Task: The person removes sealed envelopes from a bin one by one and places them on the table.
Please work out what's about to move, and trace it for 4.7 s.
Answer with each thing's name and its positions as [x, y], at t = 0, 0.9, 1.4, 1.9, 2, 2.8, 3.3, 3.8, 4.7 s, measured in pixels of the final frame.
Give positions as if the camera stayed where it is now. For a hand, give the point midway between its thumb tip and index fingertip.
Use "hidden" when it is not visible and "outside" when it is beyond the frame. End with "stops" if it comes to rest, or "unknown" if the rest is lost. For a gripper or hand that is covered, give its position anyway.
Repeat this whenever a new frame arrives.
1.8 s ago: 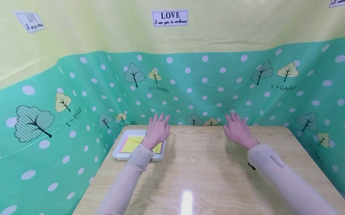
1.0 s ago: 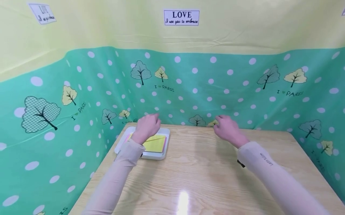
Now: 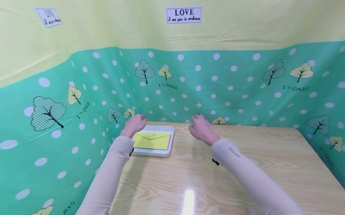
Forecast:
left hand: [143, 118] [132, 130] [130, 135] [131, 136] [131, 137] [132, 136] [131, 137] stops
right hand: [189, 121] [171, 129] [164, 136] [162, 143] [162, 144] [160, 146] [159, 147] [159, 146] [164, 140]

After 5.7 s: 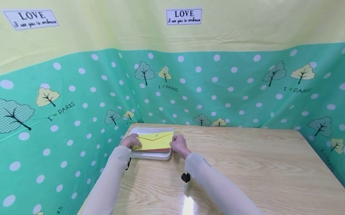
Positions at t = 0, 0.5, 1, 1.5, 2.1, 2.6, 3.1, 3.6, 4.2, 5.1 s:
yellow envelope: [154, 141] [155, 140] [158, 139] [162, 138] [169, 137] [177, 136] [182, 135] [186, 135] [191, 134] [197, 136]
left hand: [136, 141] [138, 141] [141, 139] [144, 137] [149, 136] [157, 134] [162, 132] [164, 131] [170, 148] [168, 155]
right hand: [171, 141] [171, 140] [174, 140] [179, 139] [186, 139] [194, 139] [201, 139] [205, 138] [211, 138] [216, 138]

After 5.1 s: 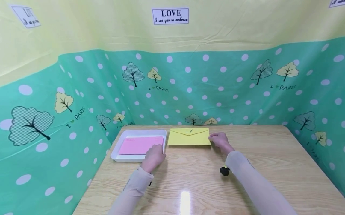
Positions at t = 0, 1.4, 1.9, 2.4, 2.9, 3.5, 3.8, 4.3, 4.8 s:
right hand: [209, 138] [208, 140] [208, 140] [208, 140] [208, 140] [210, 138] [203, 140] [191, 149] [193, 151]

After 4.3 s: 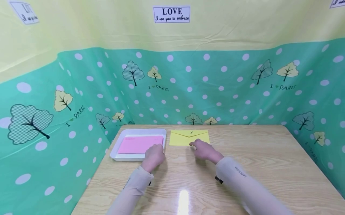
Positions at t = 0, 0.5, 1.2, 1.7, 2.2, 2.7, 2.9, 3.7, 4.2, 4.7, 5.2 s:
left hand: [159, 158] [159, 158] [159, 158] [160, 157] [160, 157] [160, 158] [159, 157] [159, 156] [161, 155] [159, 153] [155, 149]

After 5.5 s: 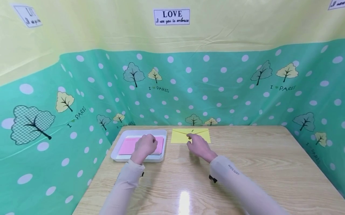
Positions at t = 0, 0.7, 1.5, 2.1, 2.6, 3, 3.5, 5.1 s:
left hand: [152, 146] [143, 141] [126, 144] [125, 148] [124, 149] [126, 151] stops
right hand: [186, 140] [172, 139] [160, 141] [156, 145] [154, 150] [154, 149] [155, 145] [152, 148]

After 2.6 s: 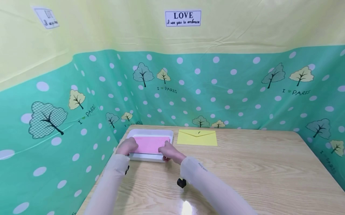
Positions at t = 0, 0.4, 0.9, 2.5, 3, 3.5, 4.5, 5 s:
right hand: [160, 150] [160, 149] [161, 145] [158, 148] [159, 149] [163, 149] [167, 148] [168, 149]

